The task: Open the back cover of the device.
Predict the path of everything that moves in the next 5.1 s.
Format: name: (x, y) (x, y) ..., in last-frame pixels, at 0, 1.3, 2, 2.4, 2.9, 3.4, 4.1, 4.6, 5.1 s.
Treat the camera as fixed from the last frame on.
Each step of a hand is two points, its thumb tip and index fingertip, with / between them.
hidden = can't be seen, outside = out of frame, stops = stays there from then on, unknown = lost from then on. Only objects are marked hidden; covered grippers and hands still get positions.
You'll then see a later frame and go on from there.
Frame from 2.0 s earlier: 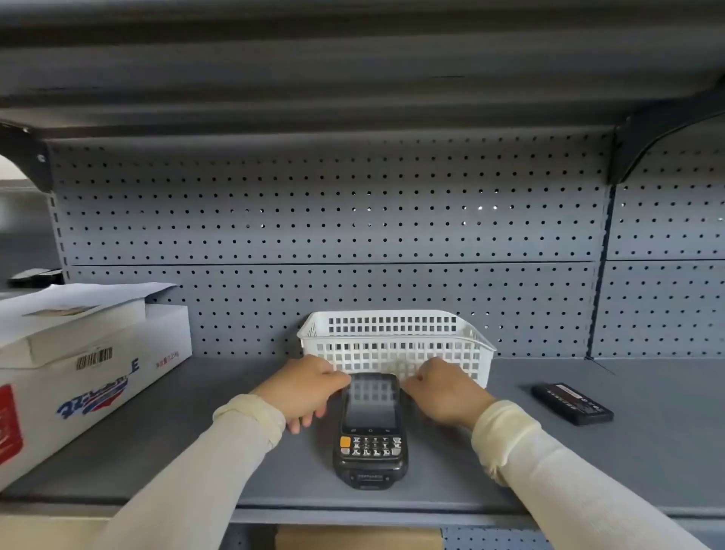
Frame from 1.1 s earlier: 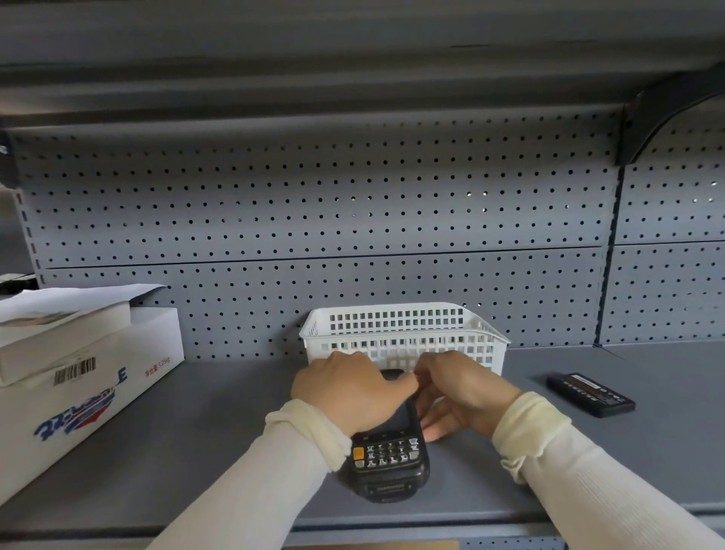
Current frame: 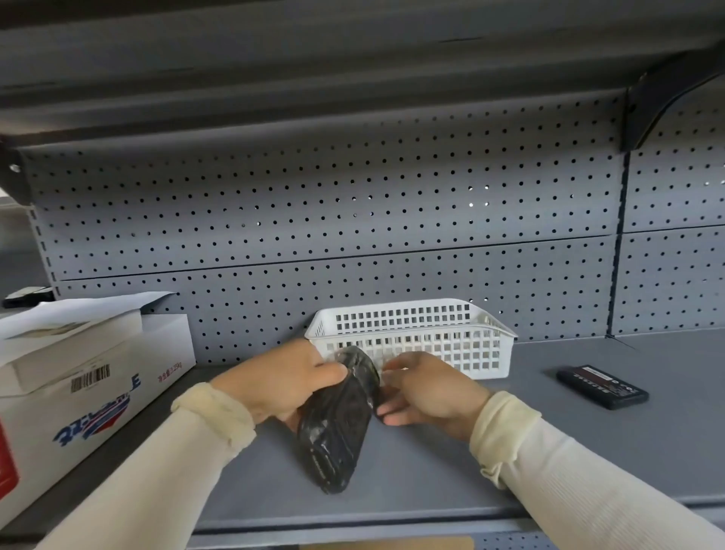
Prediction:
black handheld scanner with keypad: (340, 420) (386, 435) stops
black back cover: (349, 417) (386, 429) stops
left hand: (348, 367)/(345, 398) (352, 398)/(362, 410) (362, 388)/(361, 396) (363, 389)/(368, 386) (364, 382)/(359, 400) (367, 384)/(369, 390) (368, 379)/(368, 391) (358, 394)/(372, 382) (336, 398)/(373, 385)
right hand: (382, 375)/(375, 373) (395, 380)/(384, 373) (407, 392)/(397, 371) (403, 385)/(395, 374) (404, 384)/(397, 384) (400, 384)/(395, 382) (400, 380)/(406, 390) (424, 399)/(396, 384) (438, 406)/(396, 392)

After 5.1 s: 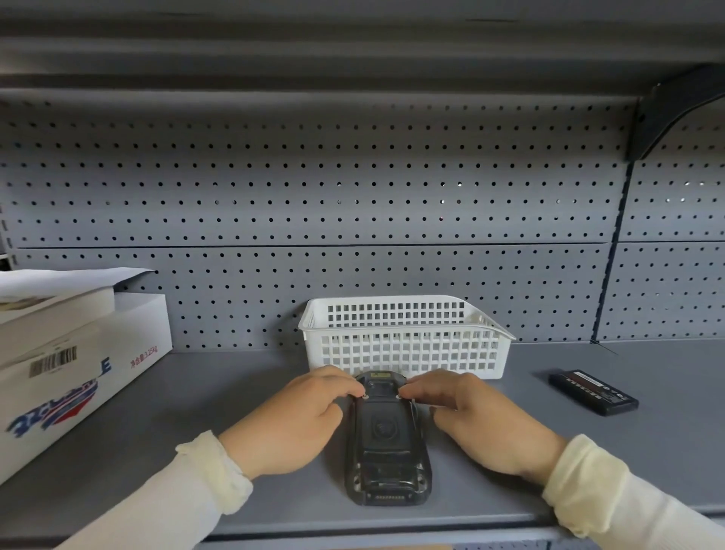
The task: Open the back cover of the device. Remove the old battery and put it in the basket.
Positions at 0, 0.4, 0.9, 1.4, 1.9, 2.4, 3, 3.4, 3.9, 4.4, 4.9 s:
black back cover: (385, 430) (385, 430) (385, 430) (385, 430) (385, 427) (386, 420) (387, 418) (410, 378) (500, 383) (531, 424) (530, 433)
left hand: (331, 393)/(369, 381) (337, 402)/(372, 380) (349, 404)/(373, 388) (375, 502)/(376, 384) (377, 500)/(376, 383) (361, 378)/(367, 389) (370, 409)/(363, 404) (393, 368)/(380, 356) (477, 370)/(455, 361) (509, 416)/(477, 413) (493, 414)/(468, 418)
right hand: (437, 405)/(393, 390) (425, 413)/(392, 394) (425, 393)/(397, 385) (401, 385)/(372, 369) (394, 375)/(385, 386) (386, 377)/(382, 383) (404, 403)/(405, 381) (424, 361)/(429, 344) (512, 372)/(510, 357) (539, 410)/(537, 403) (529, 411)/(535, 407)

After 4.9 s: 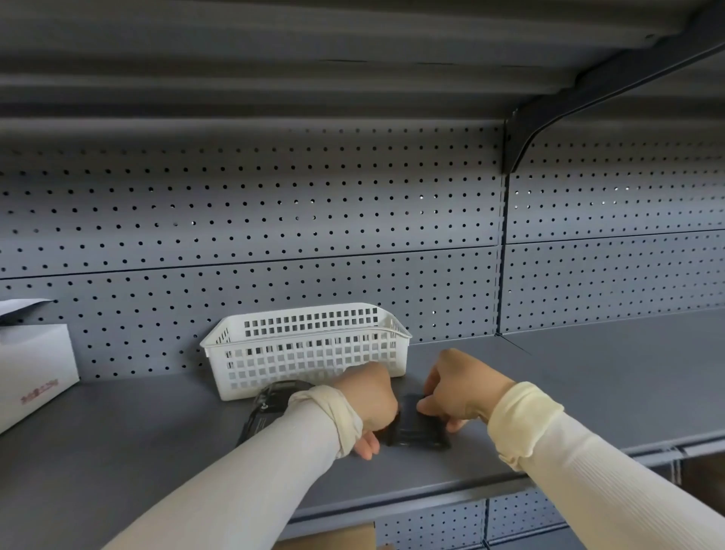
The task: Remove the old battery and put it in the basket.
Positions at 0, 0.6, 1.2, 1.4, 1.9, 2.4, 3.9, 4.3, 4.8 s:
black battery with red and white label: (273, 440) (273, 440) (273, 440) (273, 440) (268, 439) (269, 438) (269, 421) stops
left hand: (388, 409)/(373, 416) (380, 397)/(357, 419) (268, 400)/(269, 394) (258, 431)/(263, 412) (245, 470)/(268, 413) (248, 468)/(259, 416) (246, 413)/(230, 431) (261, 412)/(254, 441) (266, 409)/(262, 433)
right hand: (417, 402)/(427, 398) (410, 393)/(413, 379) (298, 398)/(297, 378) (271, 428)/(272, 389) (279, 456)/(280, 407) (279, 461)/(297, 405) (283, 446)/(298, 428) (278, 421)/(290, 423) (283, 419)/(286, 427)

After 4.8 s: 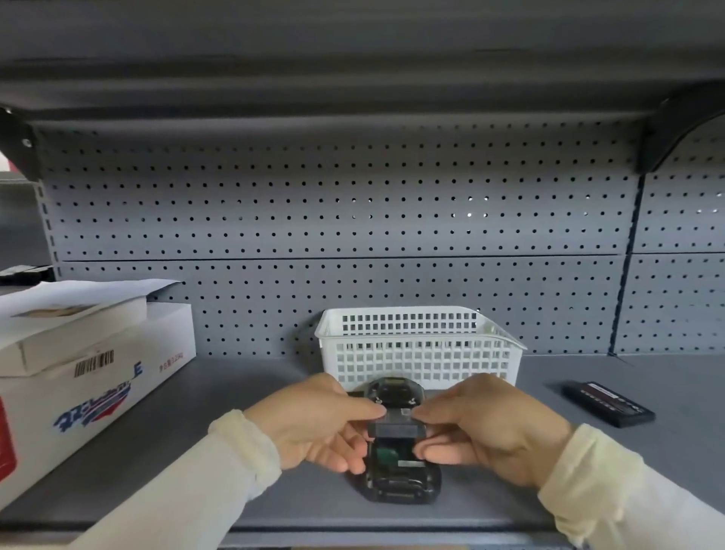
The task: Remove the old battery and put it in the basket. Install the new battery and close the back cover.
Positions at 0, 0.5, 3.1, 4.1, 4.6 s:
black battery with red and white label: (395, 423) (397, 386) hidden hidden hidden
left hand: (389, 407)/(377, 430) (385, 374)/(381, 359) (373, 336)/(372, 343) (621, 325)/(604, 305) (646, 421)/(581, 392)
right hand: (409, 420)/(409, 428) (409, 391)/(408, 382) (393, 345)/(386, 350) (625, 317)/(612, 307) (653, 400)/(617, 368)

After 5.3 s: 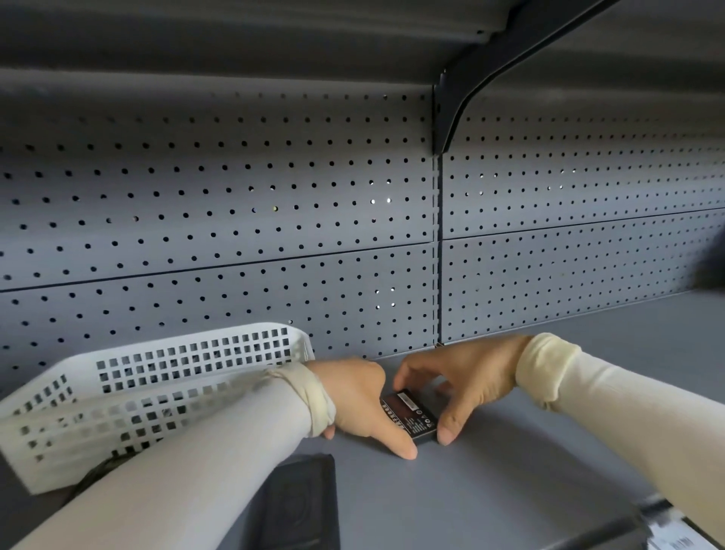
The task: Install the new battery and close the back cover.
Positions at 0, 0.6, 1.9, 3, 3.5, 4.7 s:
black battery with red and white label: (409, 416) (384, 380) outside outside outside outside
left hand: (417, 454)/(367, 429) (380, 422)/(338, 384) outside/(79, 543) outside/(69, 532) outside/(83, 518) outside
right hand: (436, 438)/(391, 390) (407, 415)/(379, 355) outside/(75, 526) outside/(63, 542) outside outside

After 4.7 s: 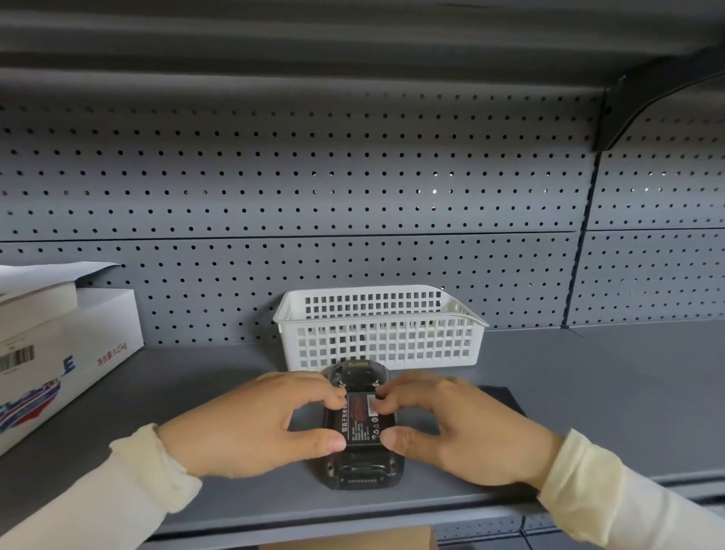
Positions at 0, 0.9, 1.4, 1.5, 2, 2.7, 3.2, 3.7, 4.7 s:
black back cover: (500, 399) (500, 399) (509, 409) (509, 409) (495, 397) (366, 373) (356, 398) (359, 404) (356, 418)
left hand: (350, 448)/(358, 408) (475, 406)/(467, 368) (501, 453)/(468, 411) (500, 454)/(468, 410) (472, 381)/(468, 362) (347, 343)/(348, 335) (342, 364)/(343, 357) (344, 369)/(348, 361) (343, 387)/(344, 384)
right hand: (373, 431)/(361, 404) (513, 425)/(493, 378) (519, 440)/(489, 380) (521, 441)/(490, 382) (494, 375)/(493, 371) (374, 344)/(380, 337) (366, 367)/(371, 361) (372, 374)/(373, 368) (368, 376)/(359, 372)

